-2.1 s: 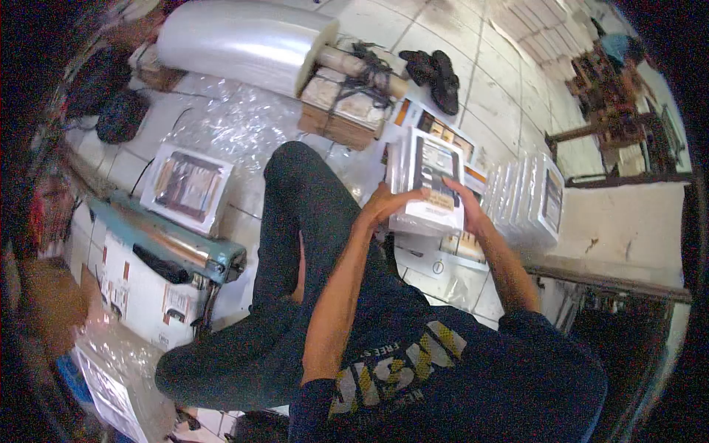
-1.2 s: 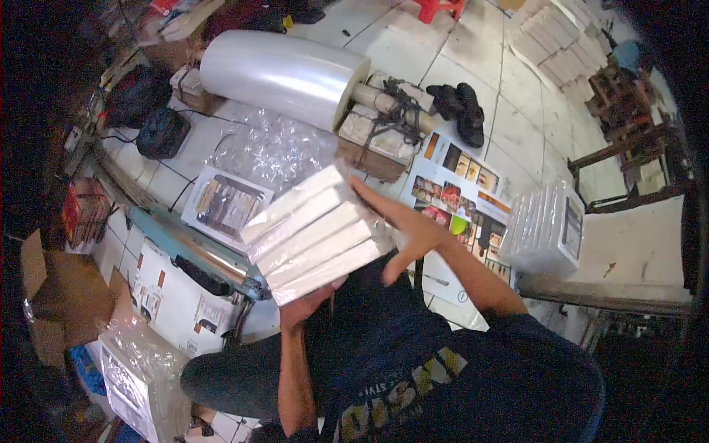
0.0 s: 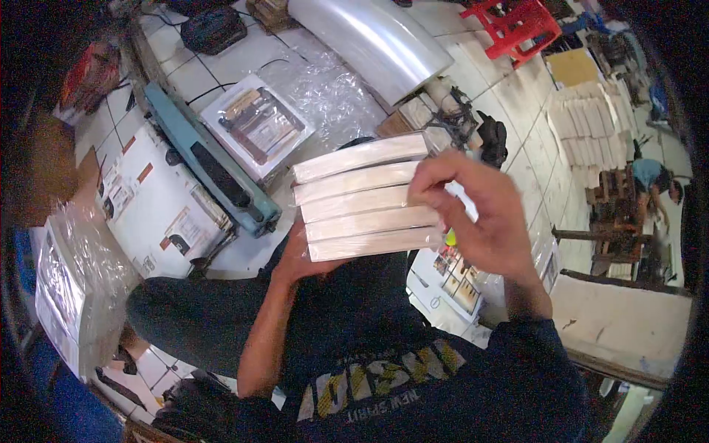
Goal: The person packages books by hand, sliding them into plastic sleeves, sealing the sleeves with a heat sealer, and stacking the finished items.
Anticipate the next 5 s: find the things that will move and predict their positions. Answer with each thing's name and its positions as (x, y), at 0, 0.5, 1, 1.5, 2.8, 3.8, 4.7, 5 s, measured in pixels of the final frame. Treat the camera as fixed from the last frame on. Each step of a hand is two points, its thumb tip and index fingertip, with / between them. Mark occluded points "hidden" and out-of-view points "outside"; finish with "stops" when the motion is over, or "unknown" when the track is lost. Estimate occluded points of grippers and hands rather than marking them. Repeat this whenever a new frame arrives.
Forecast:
stack of five wrapped books: (368, 197) (362, 196) (359, 196) (357, 198) (360, 200) (326, 198) (574, 281) (577, 282)
left hand: (353, 249)/(348, 206) (359, 253)/(342, 192) (360, 252)/(349, 194) (358, 252)/(333, 177) (313, 221)/(338, 209) (326, 253)/(316, 225) (363, 229)/(361, 211) (360, 231)/(357, 213)
right hand: (429, 184)/(421, 181) (414, 234)/(394, 229) (403, 247)/(381, 234) (420, 202)/(395, 200) (457, 127)/(454, 125) (408, 242)/(416, 157) (579, 283)/(572, 278) (585, 261)/(588, 261)

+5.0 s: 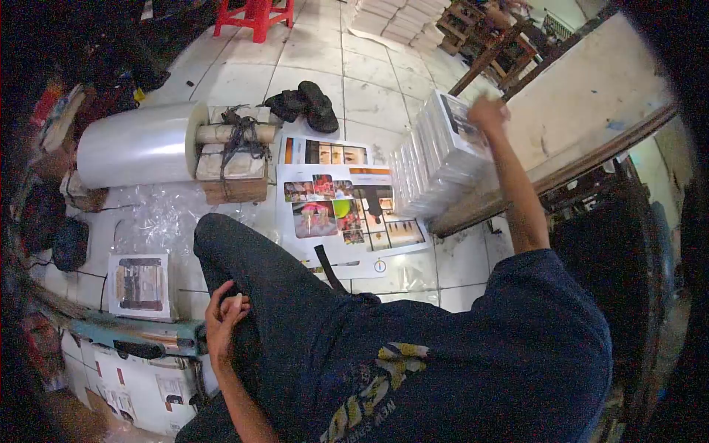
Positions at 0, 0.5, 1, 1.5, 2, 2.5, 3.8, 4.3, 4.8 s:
white book in plastic sleeve: hidden hidden outside outside outside outside (141, 367) stops
white book in plastic sleeve: hidden hidden outside outside outside (222, 412) (130, 280) (130, 290) (128, 291)
left hand: (239, 296)/(233, 282) (233, 299)/(225, 286) (231, 359)/(204, 337) unknown
right hand: (467, 105)/(471, 102) (424, 145)/(429, 115) (371, 164)/(372, 153) (232, 376)/(235, 368) outside (202, 417)/(197, 411) (123, 268)/(126, 265) (112, 269)/(111, 248) (135, 349)/(122, 315)

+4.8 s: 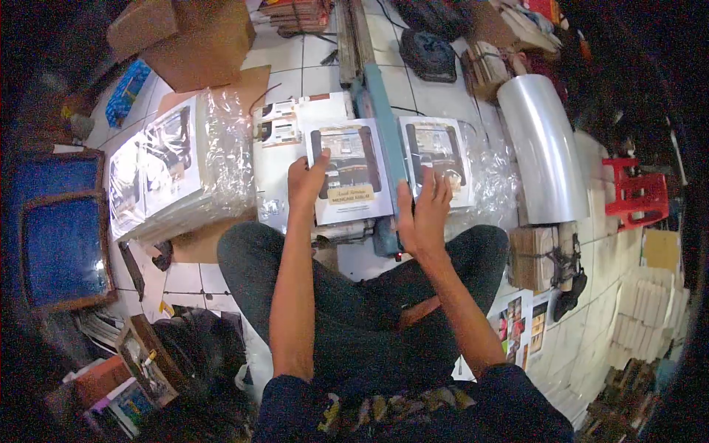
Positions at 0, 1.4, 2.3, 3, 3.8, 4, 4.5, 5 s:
white book in plastic sleeve: (349, 172) (503, 278) (515, 336) stops
white book in plastic sleeve: (435, 158) (435, 158) (435, 163) (511, 241) (487, 293) (486, 290) (450, 284) (350, 168)
left hand: (328, 151)/(323, 164) (536, 309)/(540, 258) (468, 350)/(478, 328) (443, 246)/(470, 258) (471, 305)/(468, 282) (476, 308)/(472, 289) (436, 286)/(438, 278) (329, 163)/(325, 158)
right hand: (402, 186)/(432, 166) (545, 300)/(540, 284) (475, 185)/(485, 186) (527, 262)/(526, 257) (550, 259)/(540, 261) (544, 253)/(537, 257) (487, 307)/(483, 303) (409, 177)/(402, 175)

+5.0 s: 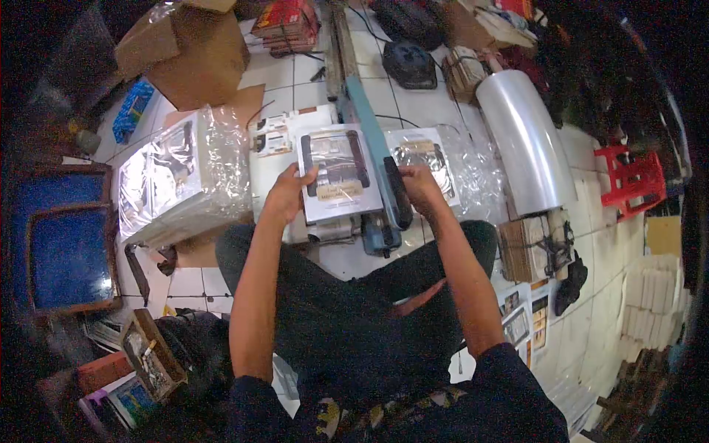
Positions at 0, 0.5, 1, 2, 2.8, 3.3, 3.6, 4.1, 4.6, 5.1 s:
white book in plastic sleeve: (338, 173) (333, 167) (333, 167) (301, 162) (442, 151) (524, 332) (508, 336) stops
white book in plastic sleeve: (135, 188) (135, 188) (135, 188) (135, 188) hidden hidden hidden (153, 224) (236, 287) (245, 307)
white book in plastic sleeve: (175, 161) (175, 161) (175, 161) (175, 161) hidden hidden hidden (192, 218) (318, 283) (333, 288)
left hand: (315, 166)/(313, 164) (315, 161)/(312, 159) (318, 162)/(313, 161) (294, 161)/(277, 165) (400, 178)/(443, 142) (260, 157)/(243, 110) (223, 206)/(201, 158) (191, 247)/(173, 221) (311, 343)/(280, 307) (210, 306)/(211, 296)
right hand: (391, 176)/(385, 175) (396, 142)/(401, 141) (374, 190)/(400, 168) (385, 198)/(396, 166) (538, 242)/(582, 213) (534, 341)/(532, 334) (513, 342)/(520, 344) (377, 299)/(376, 277) (331, 285)/(330, 259) (352, 277)/(344, 264)

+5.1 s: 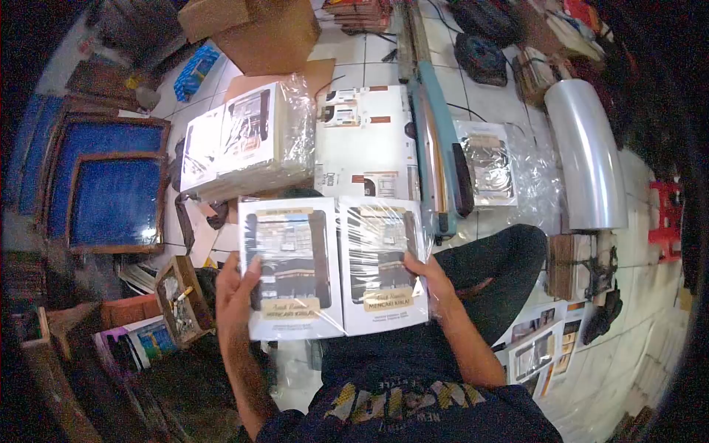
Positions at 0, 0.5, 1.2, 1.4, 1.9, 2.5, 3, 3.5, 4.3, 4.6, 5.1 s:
white book in plastic sleeve: (290, 268) (365, 249) (400, 151) (400, 152) (400, 151) (392, 145) (461, 182) (544, 359) (549, 349) stops
white book in plastic sleeve: (382, 264) (467, 268) (484, 152) (485, 154) (481, 152) (481, 152) (481, 152) (481, 152) (474, 152) (525, 193) (508, 272)
left hand: (257, 259)/(259, 251) (342, 226)/(336, 224) (378, 133)/(377, 140) (378, 133)/(376, 141) (371, 131)/(378, 142) (374, 133)/(367, 132) (391, 179)/(377, 150) (467, 295)/(472, 286) (472, 283)/(473, 278) (469, 230)/(497, 246) (491, 261)/(495, 255)
right hand: (403, 256)/(396, 242) (486, 277)/(487, 265) (501, 152)/(497, 150) (500, 151)/(503, 148) (441, 170)/(471, 153) (442, 171)/(471, 152) (541, 205)/(520, 178) (557, 368)/(551, 362) (506, 179)/(512, 183) (550, 221)/(553, 220) (602, 296)/(601, 291)

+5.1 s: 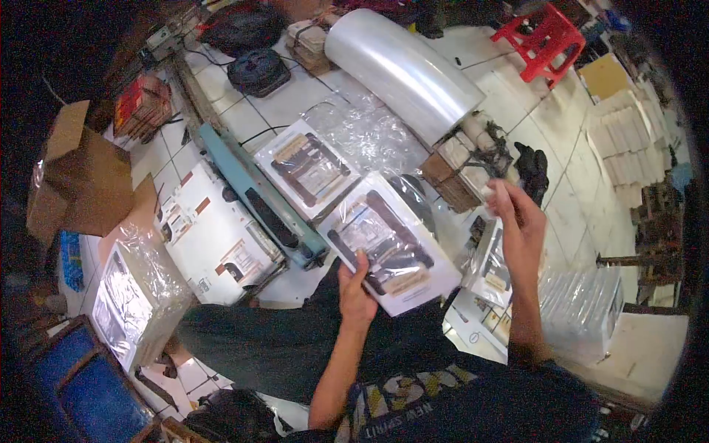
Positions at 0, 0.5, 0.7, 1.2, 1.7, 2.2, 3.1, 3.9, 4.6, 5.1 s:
white book in plastic sleeve: (388, 244) (388, 265) (383, 265) (381, 266) (380, 270) (353, 281) (234, 219) (234, 220) (213, 228) (212, 226)
teal heat sealer: (260, 196) (260, 196) (260, 196) (260, 196) (260, 196) (260, 196) (260, 196) (239, 198) (257, 194) (257, 194)
left hand: (361, 252)/(363, 241) (363, 269)/(362, 254) (358, 269)/(354, 253) (357, 269)/(357, 254) (358, 272)/(357, 257) (327, 281)/(329, 270) (207, 218)/(213, 215) (204, 215)/(210, 214) (185, 228)/(188, 236) (181, 229)/(180, 232)
right hand: (495, 191)/(492, 185) (434, 169)/(430, 162) (445, 174)/(443, 154) (421, 250)/(393, 191) (423, 194)/(408, 188) (396, 258)/(391, 262) (274, 182)/(273, 178) (262, 208)/(277, 182) (293, 205)/(300, 194) (308, 145)/(312, 144)

